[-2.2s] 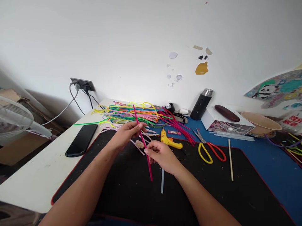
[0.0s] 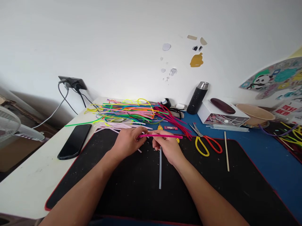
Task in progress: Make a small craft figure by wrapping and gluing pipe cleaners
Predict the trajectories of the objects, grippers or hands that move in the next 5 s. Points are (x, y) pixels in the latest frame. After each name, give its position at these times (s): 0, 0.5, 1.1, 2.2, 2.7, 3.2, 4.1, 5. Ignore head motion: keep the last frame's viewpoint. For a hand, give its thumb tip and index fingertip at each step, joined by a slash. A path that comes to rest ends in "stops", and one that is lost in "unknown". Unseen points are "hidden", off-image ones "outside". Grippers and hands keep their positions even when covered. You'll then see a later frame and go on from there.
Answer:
magenta pipe cleaner: (147, 136) (135, 126) (143, 128) (136, 128) (144, 132) (150, 137) (129, 127) (131, 121)
left hand: (144, 136)/(146, 134) (139, 127)/(137, 132) (152, 134)/(151, 132) (152, 133)/(152, 134) (150, 135)/(153, 133) (146, 139)/(150, 138) (130, 111)/(139, 117) (151, 131)/(151, 130)
right hand: (151, 133)/(148, 135) (153, 131)/(149, 134) (152, 131)/(153, 135) (159, 131)/(148, 136) (153, 131)/(149, 135) (150, 133)/(151, 136) (156, 127)/(152, 134) (150, 134)/(149, 139)

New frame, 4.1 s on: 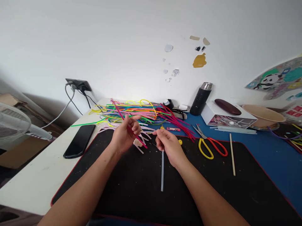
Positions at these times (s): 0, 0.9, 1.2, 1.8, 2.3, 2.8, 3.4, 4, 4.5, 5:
magenta pipe cleaner: (131, 128) (133, 121) (132, 119) (126, 118) (130, 117) (132, 118) (130, 123) stops
left hand: (132, 112)/(141, 118) (153, 132)/(153, 131) (144, 124)/(145, 124) (114, 109)/(114, 110) (107, 109)/(110, 110) (152, 131)/(151, 132) (148, 126)/(147, 126) (151, 129)/(151, 129) (152, 131)/(153, 131) (153, 131)/(153, 132)
right hand: (157, 128)/(154, 134) (152, 134)/(151, 140) (152, 134)/(150, 140) (156, 132)/(153, 138) (158, 130)/(154, 135) (153, 134)/(150, 139) (155, 131)/(154, 133) stops

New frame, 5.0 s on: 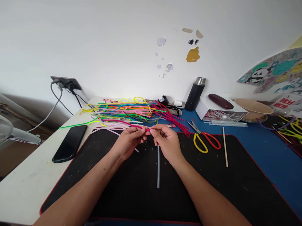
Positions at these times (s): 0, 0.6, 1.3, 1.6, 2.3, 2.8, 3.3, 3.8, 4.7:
magenta pipe cleaner: (124, 122) (120, 119) (100, 124) (108, 114) (115, 119) (116, 117) (98, 121) (110, 117) (106, 117)
right hand: (151, 129)/(150, 130) (150, 129)/(150, 132) (149, 135)/(148, 139) (148, 136)/(148, 139) (150, 131)/(150, 132) (150, 130)/(150, 133) (148, 133)/(149, 135) stops

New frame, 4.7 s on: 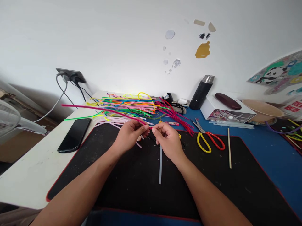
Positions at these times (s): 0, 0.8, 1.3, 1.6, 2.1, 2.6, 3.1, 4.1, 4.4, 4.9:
magenta pipe cleaner: (111, 111) (115, 110) (120, 107) (130, 86) (110, 111) (142, 90) (129, 97) (121, 107) (123, 95) (119, 94)
left hand: (153, 126)/(148, 129) (154, 127)/(149, 129) (154, 129)/(149, 131) (153, 127)/(147, 130) (155, 129)/(149, 130) (155, 131)/(150, 132) (154, 126)/(147, 128) (153, 126)/(148, 129) (155, 128)/(147, 130) (153, 130)/(149, 132)
right hand: (153, 129)/(154, 132) (152, 129)/(153, 133) (150, 132)/(151, 135) (151, 129)/(153, 133) (152, 128)/(154, 131) (152, 134)/(152, 135) (151, 130)/(152, 132) (153, 131)/(153, 133) (154, 133)/(153, 135) (153, 135)/(152, 136)

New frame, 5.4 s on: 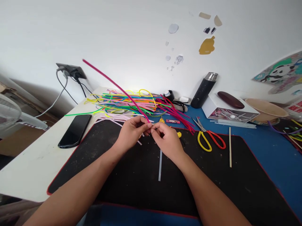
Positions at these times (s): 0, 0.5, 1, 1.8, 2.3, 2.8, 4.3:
magenta pipe cleaner: (123, 91) (123, 104) (122, 103) (118, 115) (110, 106) (151, 86) (122, 109)
right hand: (152, 130)/(152, 132) (153, 128)/(153, 129) (153, 127)/(154, 129) (156, 125)/(156, 128) (156, 130)/(156, 132) (152, 132)/(152, 133) (155, 127)/(155, 130)

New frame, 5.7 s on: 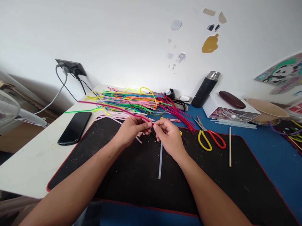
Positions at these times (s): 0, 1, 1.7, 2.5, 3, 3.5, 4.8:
magenta pipe cleaner: (119, 107) (118, 114) (120, 106) (119, 106) (121, 115) (122, 110) (125, 98)

